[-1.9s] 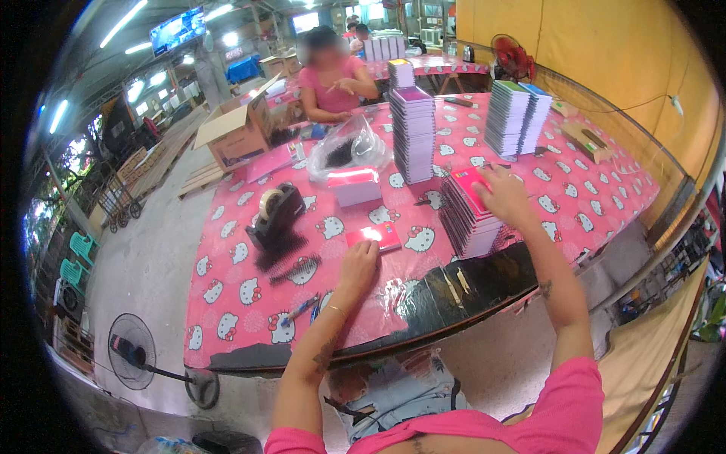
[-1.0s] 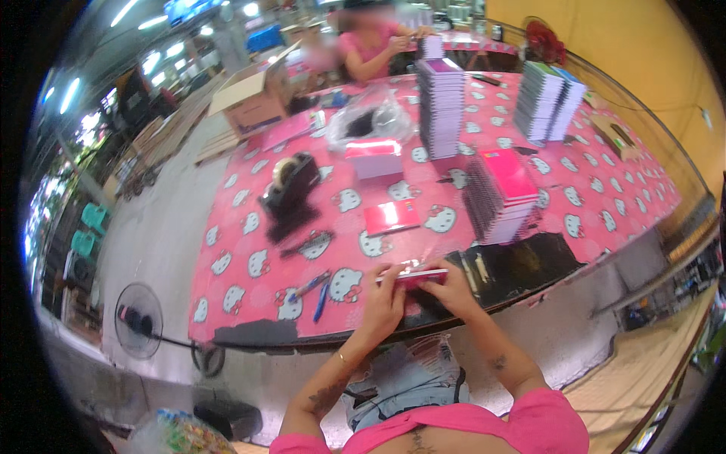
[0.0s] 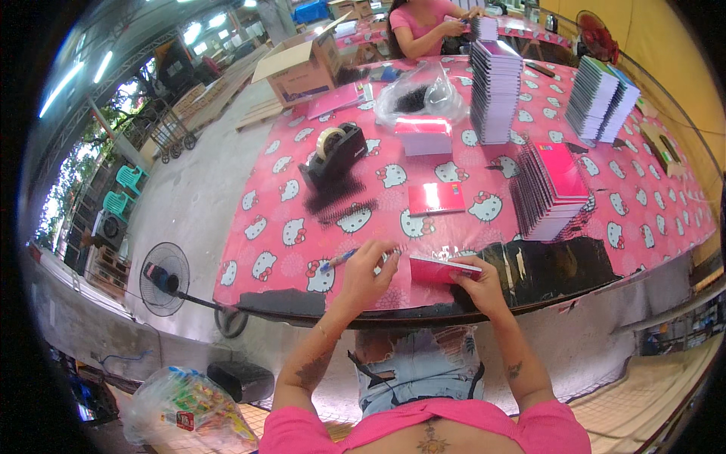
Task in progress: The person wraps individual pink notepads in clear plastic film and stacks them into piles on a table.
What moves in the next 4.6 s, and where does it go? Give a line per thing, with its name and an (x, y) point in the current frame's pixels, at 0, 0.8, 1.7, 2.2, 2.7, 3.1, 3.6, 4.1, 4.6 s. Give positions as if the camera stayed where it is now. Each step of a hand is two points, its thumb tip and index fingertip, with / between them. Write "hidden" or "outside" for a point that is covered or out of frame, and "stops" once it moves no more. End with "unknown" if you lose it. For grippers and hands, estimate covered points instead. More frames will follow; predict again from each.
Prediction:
pink notepad: (442, 270) (443, 273) (443, 274) (438, 278) (438, 280) (437, 287) (430, 270) (446, 279) (450, 283)
black spiral binding coil: (392, 252) (395, 257) (415, 262) (421, 260) (429, 264) (433, 274) (430, 260) (449, 272) (453, 275)
left hand: (394, 256)/(395, 246) (405, 264)/(402, 254) (421, 268)/(414, 244) (435, 307)/(415, 268) (444, 301)/(420, 255) (452, 305)/(433, 255) (459, 311)/(451, 266) (449, 278)/(449, 266) (449, 281)/(447, 269)
right hand: (452, 276)/(450, 264) (452, 276)/(451, 267) (451, 277)/(449, 266) (443, 280)/(444, 267) (439, 285)/(438, 269) (438, 285)/(438, 261) (447, 277)/(443, 252) (444, 284)/(442, 266) (462, 277)/(467, 271)

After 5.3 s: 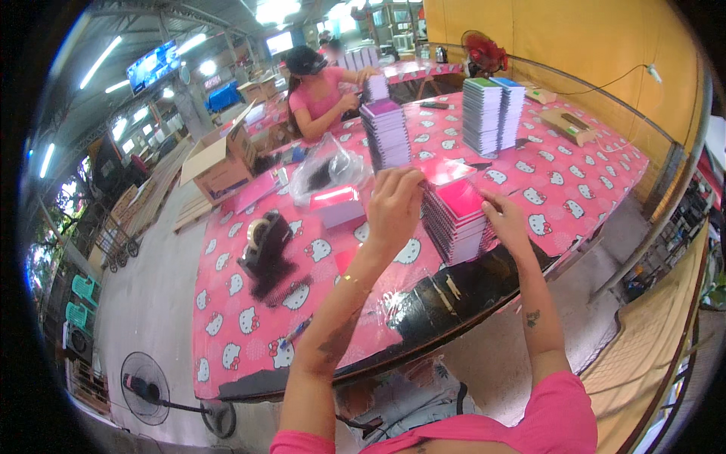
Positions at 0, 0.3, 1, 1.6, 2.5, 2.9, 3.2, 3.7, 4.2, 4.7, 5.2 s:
pink notepad: (446, 173) (454, 193) (454, 183) (454, 193) stops
pink notepad: (346, 261) (346, 261) (346, 261) (346, 261) (389, 285) (385, 311) (383, 311) (380, 310) (380, 310) (381, 314) (383, 321)
black spiral binding coil: hidden hidden hidden hidden hidden (281, 285) (298, 280) (340, 314) (342, 311) (343, 309) (356, 312)
left hand: (417, 193)/(422, 182) (434, 210)/(446, 202) (445, 167)/(435, 177) (434, 184)/(420, 185) (378, 296)/(381, 281) (297, 285)/(291, 275) (308, 282)/(301, 273) (349, 316)/(347, 311) (345, 311)/(344, 321) (349, 310)/(345, 304) (369, 319)/(357, 299)
right hand: (486, 203)/(485, 190) (482, 212)/(479, 195) (440, 200)/(447, 190) (470, 171)/(467, 165) (424, 293)/(425, 267) (401, 310)/(400, 295) (398, 313)/(393, 299) (396, 313)/(392, 304) (396, 312)/(391, 302) (396, 313)/(393, 305) (401, 319)/(396, 310)

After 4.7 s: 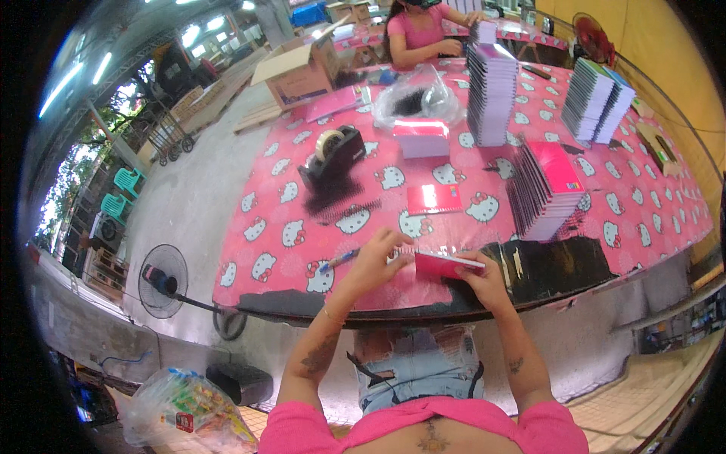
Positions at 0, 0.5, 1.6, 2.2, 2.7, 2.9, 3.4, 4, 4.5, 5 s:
pink notepad: (447, 267) (449, 278) (443, 278) (451, 266) (459, 271) (465, 274) (464, 278) (471, 271) (568, 152) (542, 155)
black spiral binding coil: (405, 247) (418, 254) (436, 257) (450, 253) (461, 266) (466, 270) (468, 276) (472, 270) hidden hidden
left hand: (411, 250)/(408, 242) (428, 267)/(423, 242) (457, 319)/(448, 270) (466, 310)/(458, 261) (461, 275)/(459, 252) (461, 277)/(461, 265) (465, 282)/(467, 268) (459, 279)/(461, 265) (442, 242)/(444, 227) (429, 191)/(423, 178)
right hand: (456, 269)/(455, 259) (459, 278)/(458, 266) (450, 281)/(447, 262) (458, 275)/(459, 251) (454, 278)/(449, 262) (465, 279)/(462, 264) (483, 275)/(480, 272) (477, 273)/(485, 262) (574, 159)/(582, 135) (525, 172)/(539, 148)

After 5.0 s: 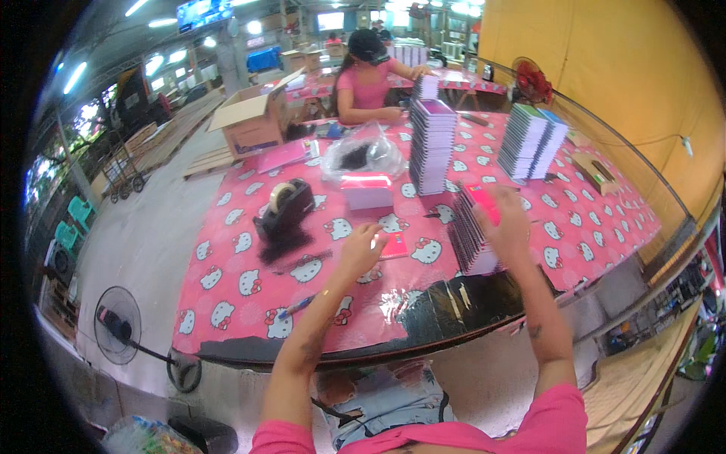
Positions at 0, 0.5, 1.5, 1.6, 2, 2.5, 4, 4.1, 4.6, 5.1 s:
pink notepad: (485, 202) (501, 208) stops
pink notepad: (383, 245) (411, 323) (398, 317) (406, 318) (404, 317) (396, 319) (385, 316) (393, 318) stops
left hand: (385, 240)/(379, 229) (401, 328)/(401, 303) (367, 294)/(362, 272) (388, 320)/(389, 293) (379, 311)/(375, 292) (364, 312)/(360, 300) (353, 314)/(353, 291) (349, 310)/(344, 290) (353, 318)/(350, 310) (355, 315)/(353, 307)
right hand: (471, 218)/(482, 196) (420, 353)/(407, 332) (413, 313)/(418, 290) (410, 312)/(416, 293) (409, 316)/(406, 305) (405, 315)/(401, 303) (401, 324)/(392, 310) (402, 323)/(394, 309) (405, 325)/(398, 314) (405, 325)/(399, 315)

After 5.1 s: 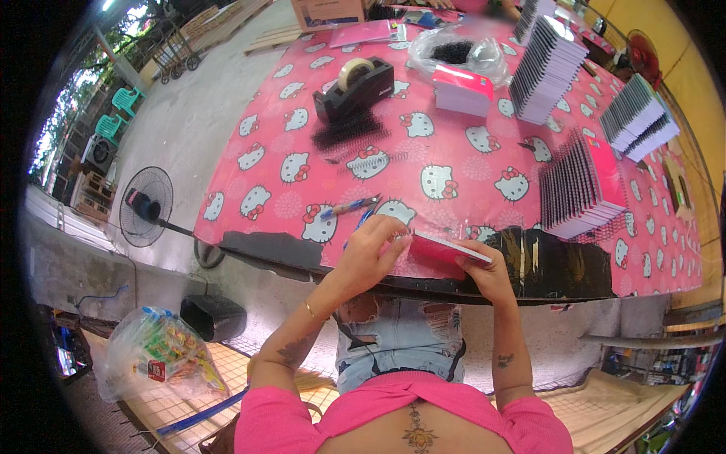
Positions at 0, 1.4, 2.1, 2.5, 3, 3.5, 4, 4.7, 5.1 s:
pink notepad: (446, 253) (445, 257) (447, 262) (437, 265) (436, 260) (442, 258) (428, 255) (442, 260) (454, 268)
black spiral binding coil: (403, 232) (430, 230) (442, 245) (434, 257) (438, 244) (441, 248) (429, 245) (445, 259) (455, 261)
left hand: (404, 238)/(404, 228) (433, 268)/(419, 222) (431, 271)/(432, 239) (422, 261)/(424, 250) (433, 280)/(426, 232) (445, 276)/(431, 223) (445, 295)/(437, 245) (448, 277)/(448, 251) (449, 265)/(450, 253)
right hand: (456, 261)/(453, 248) (445, 263)/(445, 245) (445, 266)/(442, 247) (436, 274)/(428, 255) (438, 268)/(432, 252) (440, 264)/(435, 246) (436, 270)/(431, 246) (430, 272)/(429, 251) (467, 269)/(464, 259)

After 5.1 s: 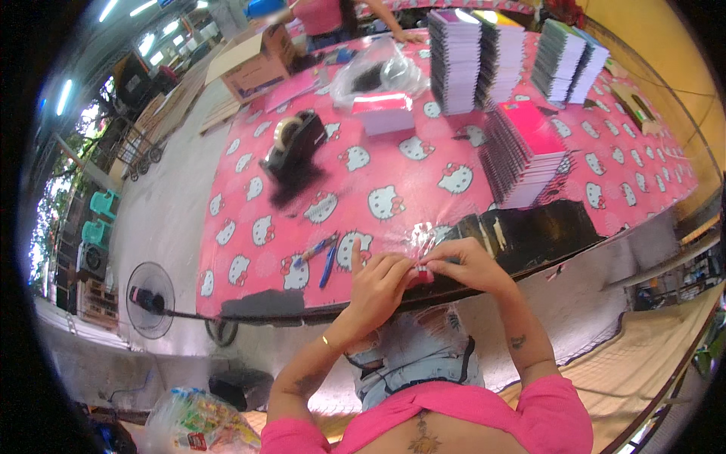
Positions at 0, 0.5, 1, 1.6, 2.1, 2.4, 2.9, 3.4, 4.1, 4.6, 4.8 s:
pink notepad: (416, 274) (414, 268) (541, 113) (531, 122) stops
stack of unbound pink notepads: (383, 113) (383, 113) (383, 113) (383, 113) (383, 113) (383, 113) (383, 113) (377, 113) (383, 151) (397, 175) (386, 179)
left hand: (413, 273)/(410, 261) (405, 276)/(408, 261) (399, 256)/(399, 239) (402, 269)/(402, 257) (405, 268)/(403, 257) (408, 268)/(405, 257) (386, 161)/(377, 156) (357, 113)/(351, 118) (367, 153)/(364, 155) (390, 186)/(376, 163) (388, 193)/(389, 172)
right hand: (431, 270)/(426, 262) (426, 258)/(429, 248) (561, 164)/(546, 124) (538, 149)/(532, 118) (494, 118)/(506, 106) (484, 115)/(500, 92) (413, 125)/(426, 120) (387, 130)/(418, 110) (400, 176)/(423, 142) (419, 189)/(437, 149) (415, 189)/(430, 149)

